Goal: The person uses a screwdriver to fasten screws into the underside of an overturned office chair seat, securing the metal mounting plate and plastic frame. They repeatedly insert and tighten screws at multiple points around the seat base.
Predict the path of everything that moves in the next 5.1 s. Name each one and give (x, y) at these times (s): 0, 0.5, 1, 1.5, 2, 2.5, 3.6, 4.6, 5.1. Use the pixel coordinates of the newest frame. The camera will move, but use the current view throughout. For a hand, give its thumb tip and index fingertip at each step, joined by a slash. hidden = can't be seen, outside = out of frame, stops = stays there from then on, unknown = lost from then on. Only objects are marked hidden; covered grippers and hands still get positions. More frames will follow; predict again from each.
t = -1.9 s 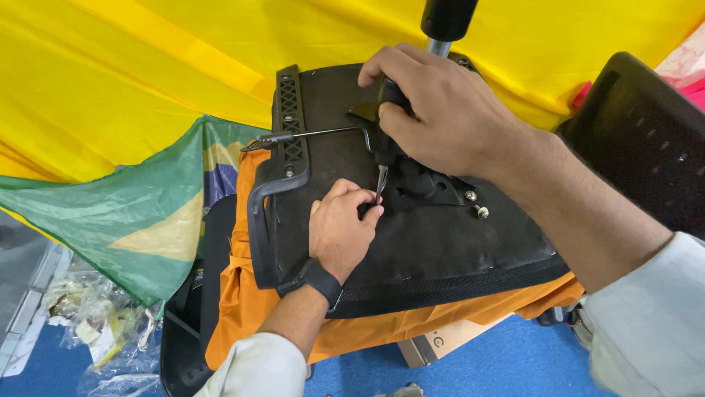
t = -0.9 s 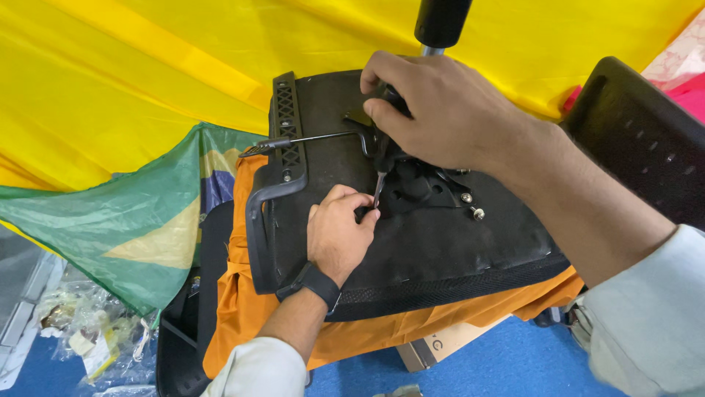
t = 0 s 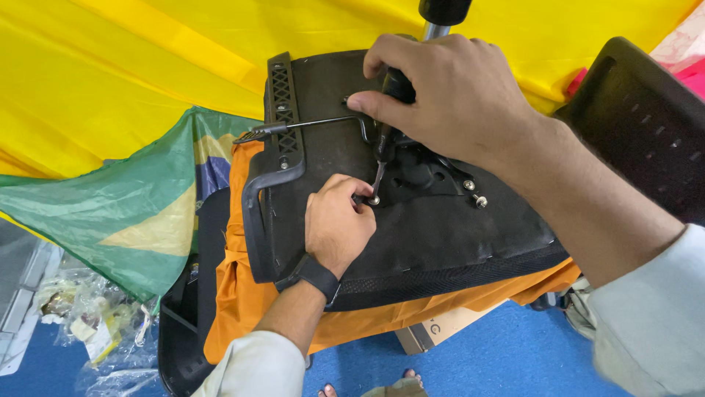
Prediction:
black-handled screwdriver: (387, 138) (383, 137) (383, 134) (378, 131) (375, 132) (376, 136) (555, 144) (549, 145) (521, 137)
left hand: (360, 207)/(370, 195) (360, 204)/(369, 196) (362, 203)/(368, 197) (370, 199)/(366, 200) (373, 199)/(363, 199) (373, 201)/(365, 199) (407, 206)/(410, 200) (456, 193)/(460, 188) (457, 194)/(461, 188)
right hand: (361, 104)/(383, 72) (371, 92)/(384, 77) (375, 92)/(383, 70) (374, 86)/(384, 73) (359, 93)/(385, 80) (356, 115)/(381, 70) (562, 116)/(596, 78) (531, 123)/(569, 92) (518, 105)/(530, 89)

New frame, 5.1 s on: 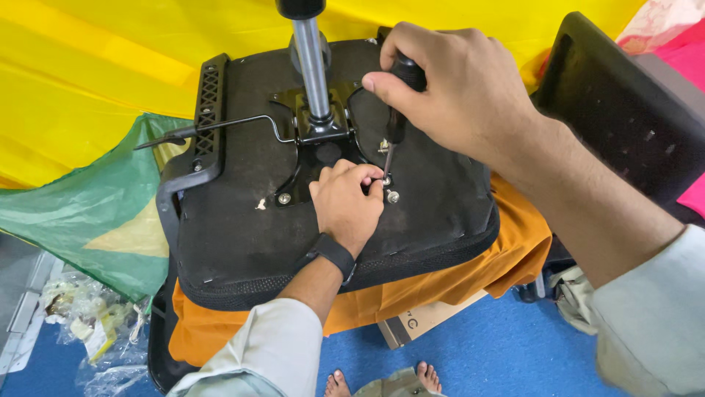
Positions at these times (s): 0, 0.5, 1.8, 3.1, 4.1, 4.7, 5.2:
black-handled screwdriver: (398, 121) (393, 118) (470, 153) (428, 167) (417, 159) (421, 164) (421, 166)
left hand: (378, 184)/(380, 178) (379, 183)/(381, 174) (379, 191)/(386, 182) (388, 188)/(384, 185) (381, 188)/(383, 185) (390, 179)/(396, 177) (390, 173)/(393, 166)
right hand: (383, 88)/(401, 69) (377, 81)/(396, 67) (492, 141)/(508, 145) (415, 189)/(417, 183) (414, 196)/(417, 163) (415, 198)/(423, 169) (416, 197)/(423, 177)

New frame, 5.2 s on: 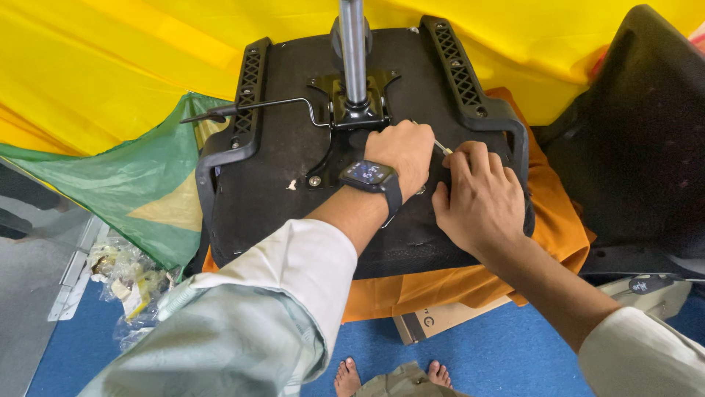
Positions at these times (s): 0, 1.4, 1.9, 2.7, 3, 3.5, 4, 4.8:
black-handled screwdriver: (449, 154) (426, 139) (436, 145) (454, 155) (453, 158) (450, 157) (449, 159) (459, 165)
left hand: (417, 161)/(420, 154) (424, 180)/(425, 167) (429, 182)/(431, 166) (415, 173)/(414, 174) (410, 168)/(409, 164) (408, 176)/(417, 169) (405, 177)/(412, 170) (403, 169)/(408, 167)
right hand: (442, 186)/(451, 166) (443, 188)/(452, 169) (438, 184)/(451, 160) (443, 184)/(452, 169) (443, 186)/(452, 172) (441, 186)/(450, 173) (440, 186)/(449, 174) (467, 186)/(481, 151)

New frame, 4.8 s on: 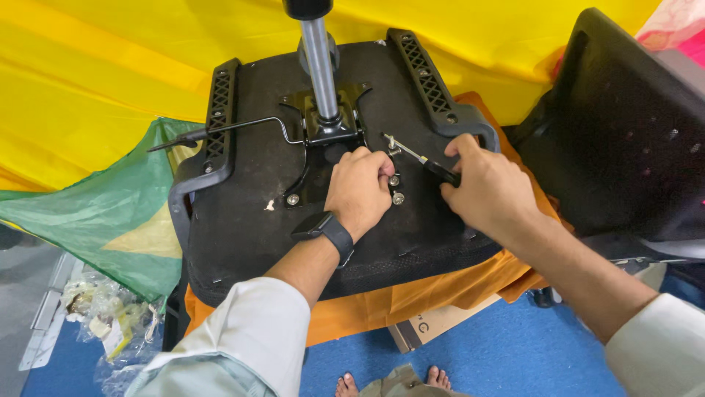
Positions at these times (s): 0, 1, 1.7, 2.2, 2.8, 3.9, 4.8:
black-handled screwdriver: (436, 169) (431, 107) (411, 115) (388, 112) (412, 101) (495, 101) (508, 107)
left hand: (383, 177)/(388, 174) (385, 182)/(389, 170) (385, 183)/(388, 171) (385, 183)/(386, 171) (386, 180)/(387, 169) (380, 186)/(394, 179) (389, 183)/(382, 151)
right hand: (445, 189)/(456, 154) (438, 99)/(448, 41) (409, 108)/(414, 54) (380, 74)/(379, 47) (405, 65)/(416, 28) (514, 56)/(535, 54) (525, 66)/(543, 65)

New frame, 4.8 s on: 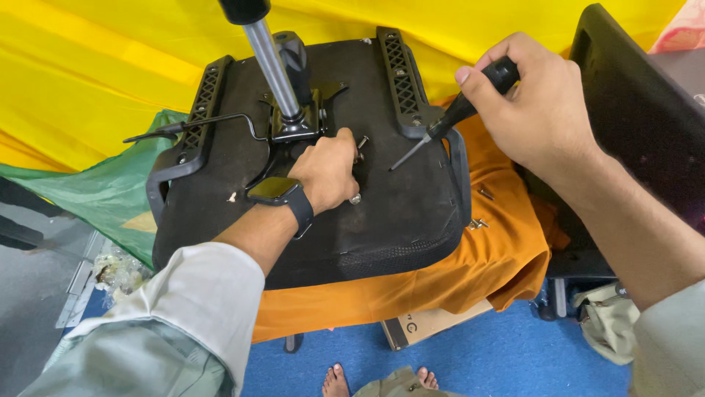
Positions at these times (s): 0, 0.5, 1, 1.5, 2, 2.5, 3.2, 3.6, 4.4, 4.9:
black-handled screwdriver: (453, 116) (449, 113) (379, 115) (351, 123) (339, 127) (347, 124) (326, 124) (322, 126) (329, 125) (331, 126)
left hand: (348, 186)/(344, 155) (346, 181)/(351, 162) (343, 184)/(341, 178) (343, 182)/(343, 175) (343, 183)/(344, 174) (346, 185)/(346, 179) (342, 185)/(342, 180) stops
right hand: (464, 75)/(488, 74) (458, 73)/(479, 69) (373, 84)/(395, 67) (332, 94)/(352, 68) (321, 107)/(347, 83) (330, 80)/(361, 75) (303, 81)/(321, 69) (308, 81)/(309, 63) (300, 90)/(330, 76) (305, 88)/(332, 76)

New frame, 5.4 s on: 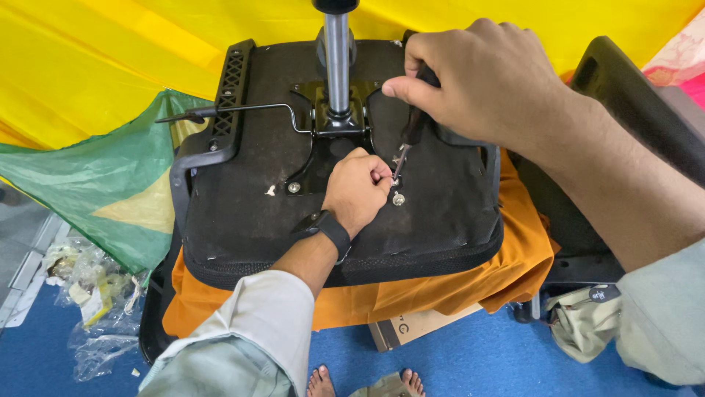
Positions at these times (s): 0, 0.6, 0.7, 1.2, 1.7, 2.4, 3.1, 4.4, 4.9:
black-handled screwdriver: (415, 124) (414, 121) (419, 118) (431, 120) (476, 119) (457, 176) stops
silver screw: (394, 182) (394, 183) (395, 181) (396, 180) (397, 182) (402, 186) (424, 187) (468, 141) (488, 155)
left hand: (388, 180)/(387, 178) (387, 181)/(388, 179) (388, 180)/(387, 180) (399, 185)/(389, 180) (390, 180)/(388, 182) (432, 226)/(415, 187) (424, 186)/(430, 182) (463, 148)/(461, 140) (438, 144)/(435, 130)
right hand: (396, 94)/(427, 78) (405, 83)/(434, 73) (413, 73)/(434, 53) (430, 125)/(444, 78) (490, 138)/(530, 125) (454, 203)/(475, 190) (433, 189)/(436, 179) (484, 138)/(473, 136) (495, 146)/(490, 148)

